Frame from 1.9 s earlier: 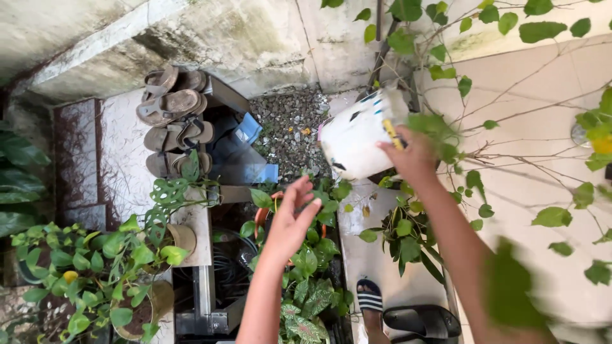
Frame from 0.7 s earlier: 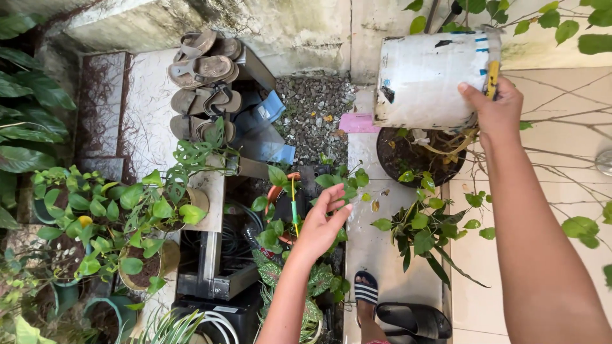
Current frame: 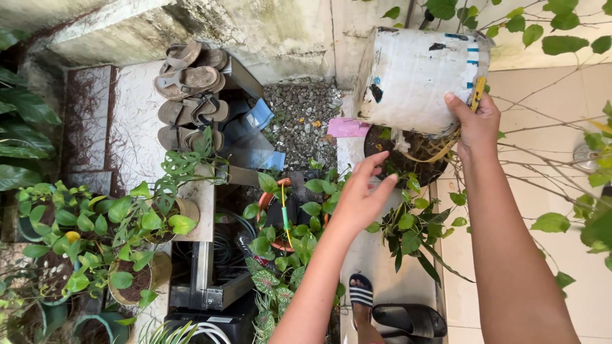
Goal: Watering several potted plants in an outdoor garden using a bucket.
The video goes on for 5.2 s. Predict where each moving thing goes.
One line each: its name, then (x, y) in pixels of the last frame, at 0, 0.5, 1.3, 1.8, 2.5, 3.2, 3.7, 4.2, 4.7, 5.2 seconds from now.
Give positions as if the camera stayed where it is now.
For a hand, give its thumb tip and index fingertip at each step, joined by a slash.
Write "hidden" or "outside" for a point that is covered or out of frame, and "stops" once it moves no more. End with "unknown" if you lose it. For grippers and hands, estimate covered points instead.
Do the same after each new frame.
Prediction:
white broken plastic bucket: (422, 81) (420, 68) (282, 228) outside outside outside outside outside outside outside
left hand: (394, 179)/(386, 153) (342, 202)/(336, 177) outside outside outside outside outside outside outside outside
right hand: (448, 97)/(458, 86) (463, 99)/(473, 82) (301, 257)/(318, 248) outside outside outside outside outside outside outside

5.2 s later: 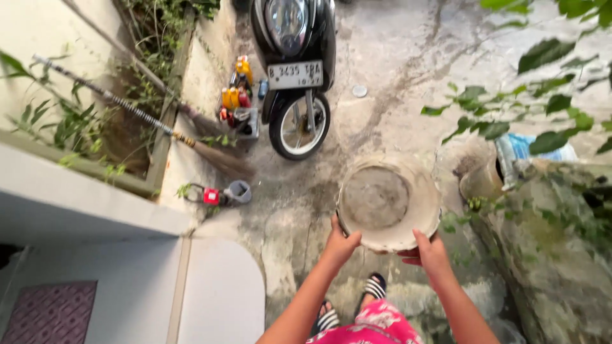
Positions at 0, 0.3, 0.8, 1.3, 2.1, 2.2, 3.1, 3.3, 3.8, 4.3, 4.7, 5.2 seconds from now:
white broken plastic bucket: (387, 203) (393, 160) (402, 105) (412, 55) (459, 10) (466, 9) outside outside outside outside outside outside
left hand: (359, 232)/(346, 213) (372, 186)/(340, 172) (358, 121)/(351, 108) (369, 61)/(365, 50) outside outside outside outside outside outside outside outside
right hand: (416, 225)/(413, 224) (419, 188)/(415, 182) (416, 132)/(410, 132) (411, 78)/(407, 79) (452, 27)/(448, 30) (459, 24)/(456, 28) outside outside outside outside outside outside

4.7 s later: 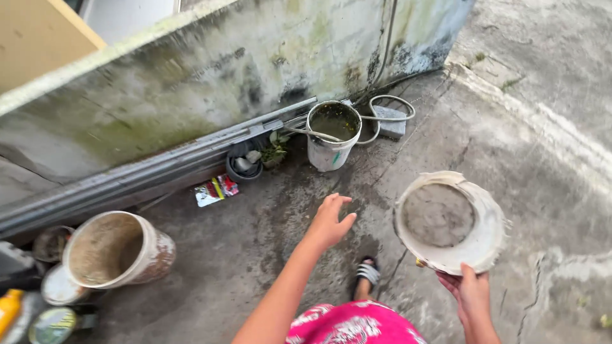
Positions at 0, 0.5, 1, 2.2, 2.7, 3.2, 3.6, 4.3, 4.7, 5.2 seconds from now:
white broken plastic bucket: (450, 223) (413, 142) (366, 114) (341, 113) (338, 121) (345, 121) (351, 119) (358, 118) (347, 108) (323, 120)
left hand: (354, 216)/(348, 200) (346, 162)/(338, 153) (326, 135)/(319, 130) (347, 138)/(340, 139) (346, 141)/(339, 142) (344, 143)/(336, 142) (342, 149)/(333, 150) (339, 146)/(328, 148) (333, 136)/(323, 139) (329, 135)/(318, 147)
right hand: (465, 263)/(463, 254) (442, 156)/(450, 144) (381, 111)/(387, 102) (358, 130)/(345, 120) (351, 125)/(339, 116) (360, 112)/(351, 104) (370, 111)/(364, 103) (373, 113)/(370, 110) (370, 103)/(366, 97) (348, 107)/(336, 100)

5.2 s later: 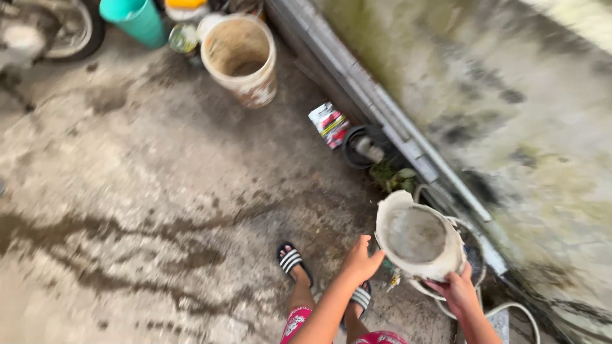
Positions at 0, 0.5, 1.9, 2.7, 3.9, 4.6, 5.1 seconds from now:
white broken plastic bucket: (419, 237) (348, 266) outside outside outside outside outside
left hand: (383, 252)/(368, 236) (308, 301)/(302, 289) outside outside outside outside outside
right hand: (446, 274)/(458, 252) (368, 297)/(377, 279) outside outside outside outside outside

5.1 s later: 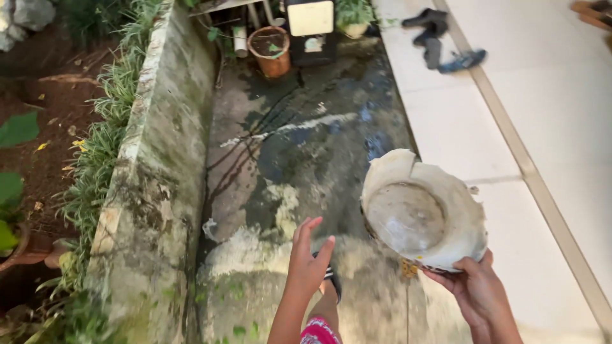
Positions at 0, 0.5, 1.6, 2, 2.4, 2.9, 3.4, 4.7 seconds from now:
white broken plastic bucket: (422, 212) (396, 59) outside outside outside outside outside outside
left hand: (331, 239)/(319, 220) (315, 59)/(308, 51) outside outside outside outside outside outside
right hand: (456, 261)/(465, 241) (420, 79)/(432, 70) outside outside outside outside outside outside

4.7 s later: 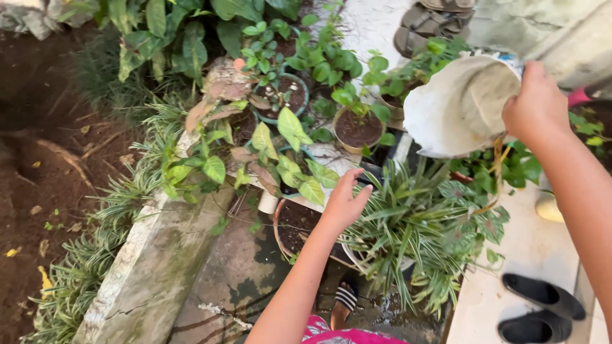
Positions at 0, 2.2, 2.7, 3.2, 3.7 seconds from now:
white broken plastic bucket: (464, 103) outside outside outside outside
left hand: (371, 187)/(361, 170) (348, 146)/(343, 131) (384, 104)/(379, 86) (389, 59)/(385, 33) (383, 46)/(376, 20)
right hand: (513, 99)/(528, 69) outside outside outside outside

